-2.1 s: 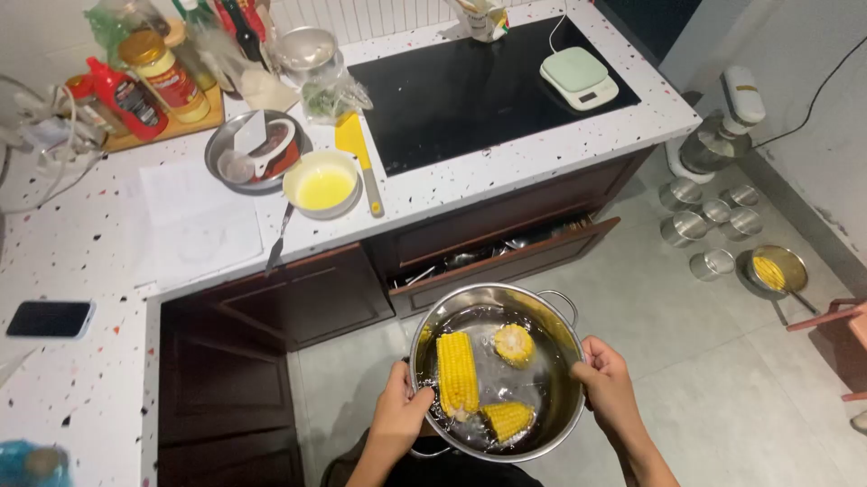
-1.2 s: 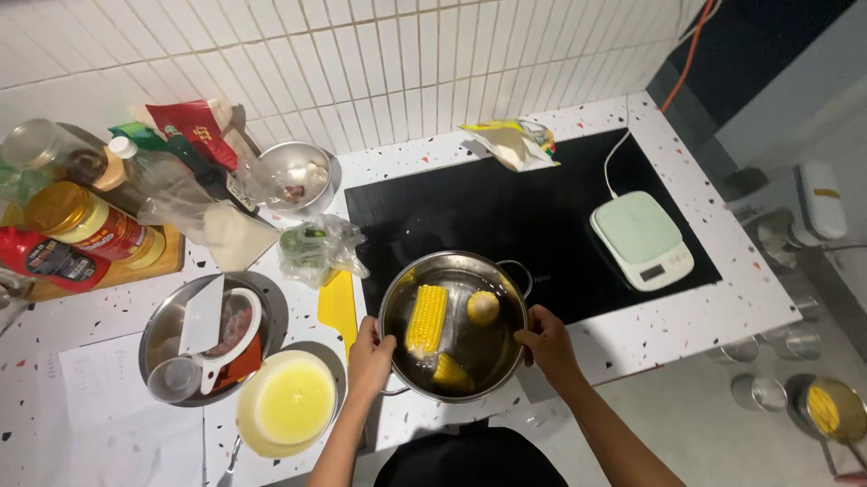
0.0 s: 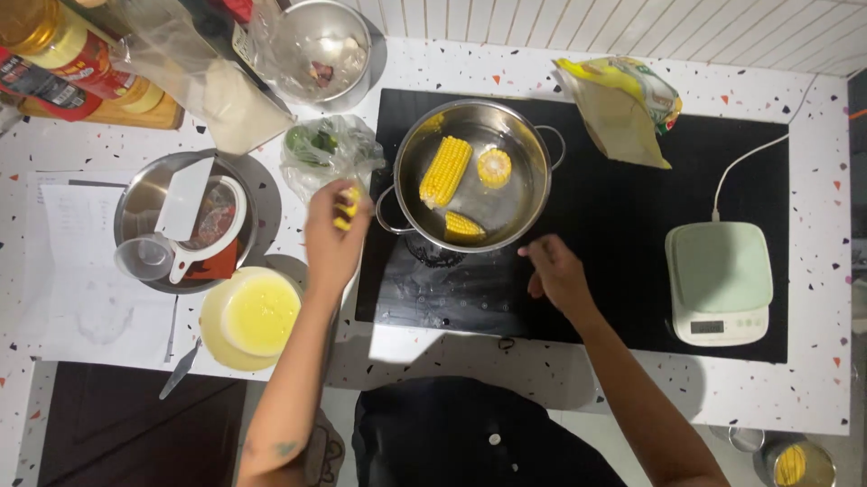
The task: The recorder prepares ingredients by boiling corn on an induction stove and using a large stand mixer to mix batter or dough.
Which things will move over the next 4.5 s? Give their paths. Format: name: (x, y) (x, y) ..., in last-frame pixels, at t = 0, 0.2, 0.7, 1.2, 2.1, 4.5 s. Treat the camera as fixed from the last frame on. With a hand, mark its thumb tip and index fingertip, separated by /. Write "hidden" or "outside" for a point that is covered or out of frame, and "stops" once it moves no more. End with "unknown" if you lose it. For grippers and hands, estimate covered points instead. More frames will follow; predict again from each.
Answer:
left hand: (366, 202)/(350, 183) (197, 330)/(179, 325) (250, 387)/(219, 372) (263, 369)/(233, 343) (259, 366)/(244, 376) unknown
right hand: (525, 244)/(526, 252) (510, 343)/(511, 309) (509, 342)/(511, 308) (500, 343)/(506, 322) (493, 341)/(509, 327) outside

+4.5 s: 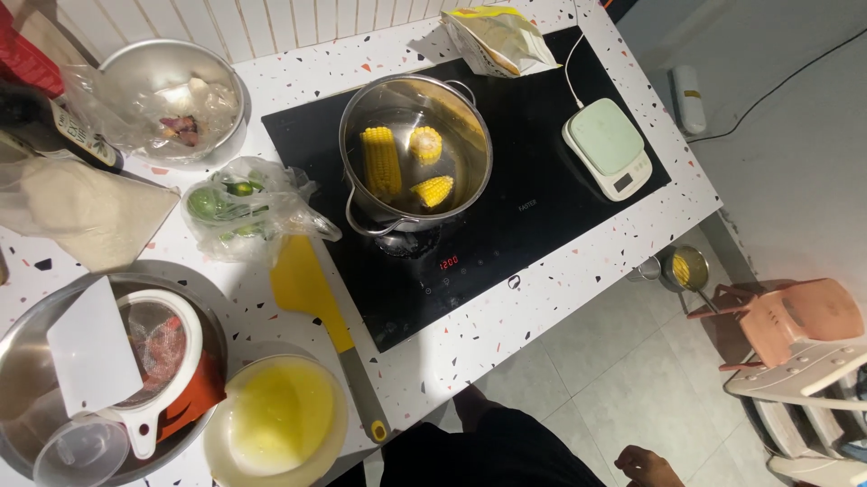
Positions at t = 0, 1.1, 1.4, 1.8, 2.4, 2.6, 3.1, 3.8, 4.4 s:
long corn cob piece: (381, 162) (381, 162) (389, 156) (330, 160) (369, 143) (395, 150) (497, 171) hidden hidden
right hand: (621, 462)/(619, 463) (596, 373)/(590, 375) (599, 377)/(592, 378) (605, 431)/(597, 434) (606, 406)/(598, 407) (597, 427)/(590, 427) outside (710, 455)/(704, 457) (697, 370)/(690, 370)

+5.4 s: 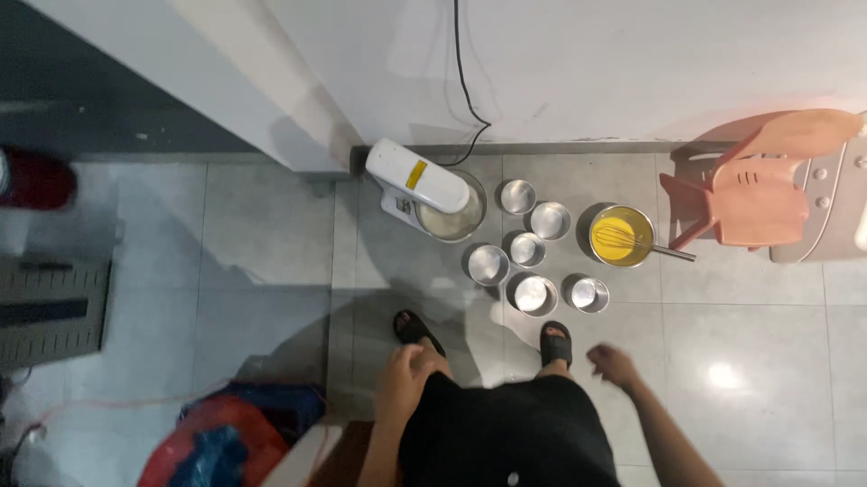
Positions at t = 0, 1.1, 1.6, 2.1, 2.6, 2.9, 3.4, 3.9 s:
white stand mixer: (417, 183) (428, 184) (421, 195) (410, 224) (409, 226) (406, 225) (408, 223) (412, 229)
steel mixer bowl with white batter: (450, 208) (450, 208) (442, 237) (428, 260) (436, 264) stops
left hand: (428, 362)/(418, 351) (390, 225)/(377, 209) (399, 218)/(386, 198) (417, 231)/(404, 203) (424, 245)/(413, 217) (415, 237)/(406, 223) (414, 233)/(405, 223) (418, 239)/(405, 218)
right hand: (587, 357)/(586, 358) (476, 196)/(468, 185) (471, 208)/(463, 198) (432, 262)/(439, 246) (451, 218)/(449, 213) (430, 217)/(427, 207) (424, 211)/(427, 209) (434, 221)/(435, 214)

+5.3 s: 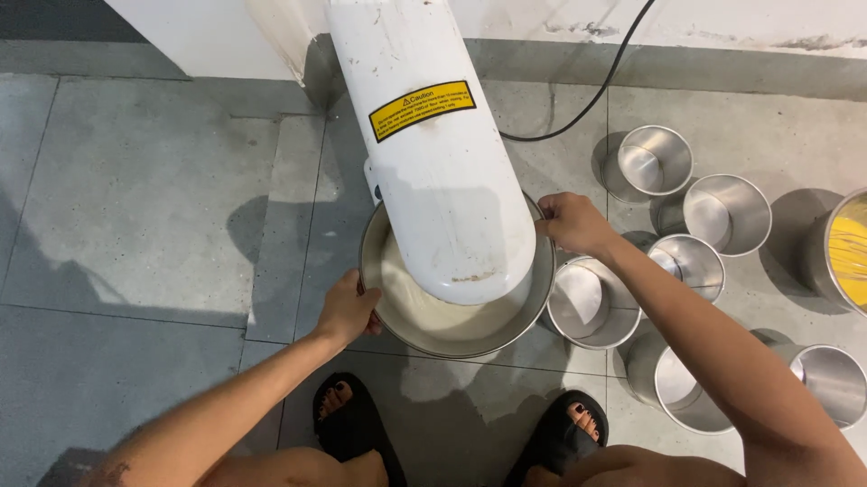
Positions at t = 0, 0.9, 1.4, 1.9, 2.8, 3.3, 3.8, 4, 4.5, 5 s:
left hand: (377, 290)/(375, 293) (364, 288)/(360, 297) (367, 293)/(355, 299) (374, 291)/(374, 293) (374, 291)/(370, 297) stops
right hand: (537, 228)/(552, 233) (522, 231)/(529, 228) (526, 231)/(531, 228) (533, 231)/(545, 236) (535, 231)/(550, 235) stops

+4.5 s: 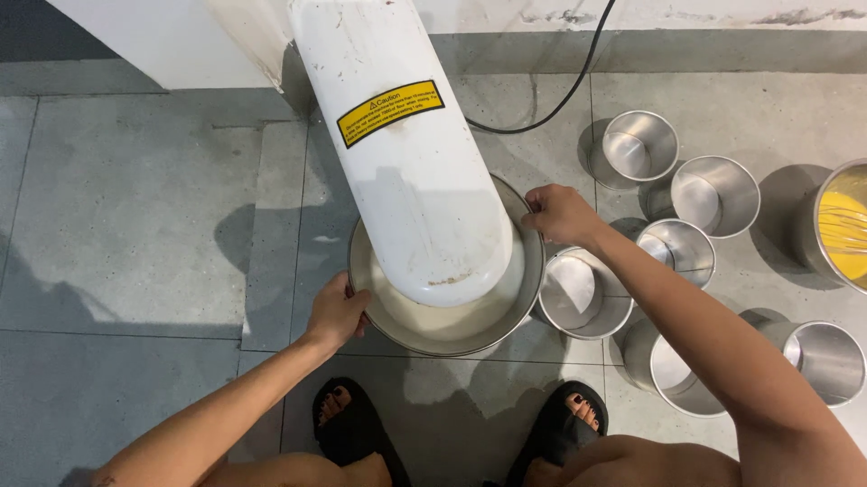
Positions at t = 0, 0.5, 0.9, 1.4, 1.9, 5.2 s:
right hand: (526, 223)/(545, 224) (525, 222)/(543, 223) (524, 220)/(543, 222) (526, 221)/(545, 224) (523, 220)/(542, 221) (616, 300)/(607, 312)

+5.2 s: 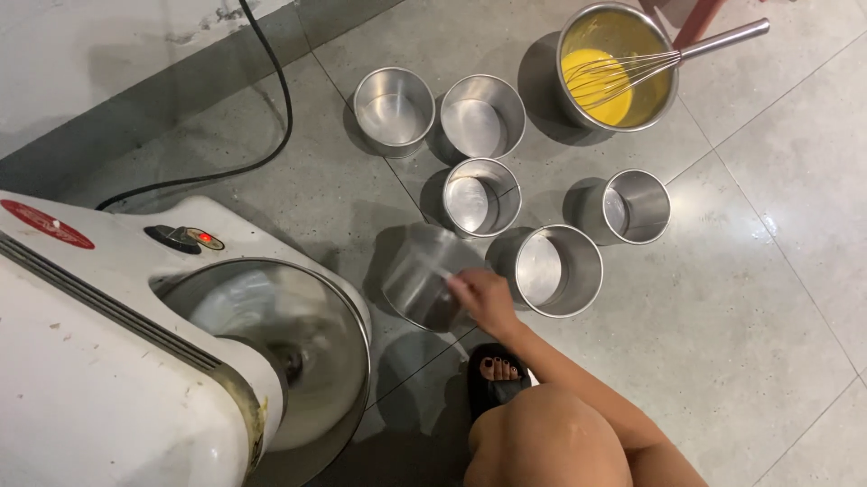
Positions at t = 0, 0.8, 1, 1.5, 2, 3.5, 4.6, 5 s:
steel mixer bowl with white batter: (271, 363) (293, 366) (291, 376) (282, 382) (303, 369) (316, 338) (303, 368) (302, 368)
round aluminium cake tin: (433, 276) (439, 299) stops
right hand: (460, 273)/(462, 286) (352, 320)/(372, 316) (369, 309)/(379, 307) (362, 299)/(378, 302) (371, 291)/(371, 295) (384, 254)/(385, 254) (371, 290)/(385, 289) (371, 287)/(383, 287)

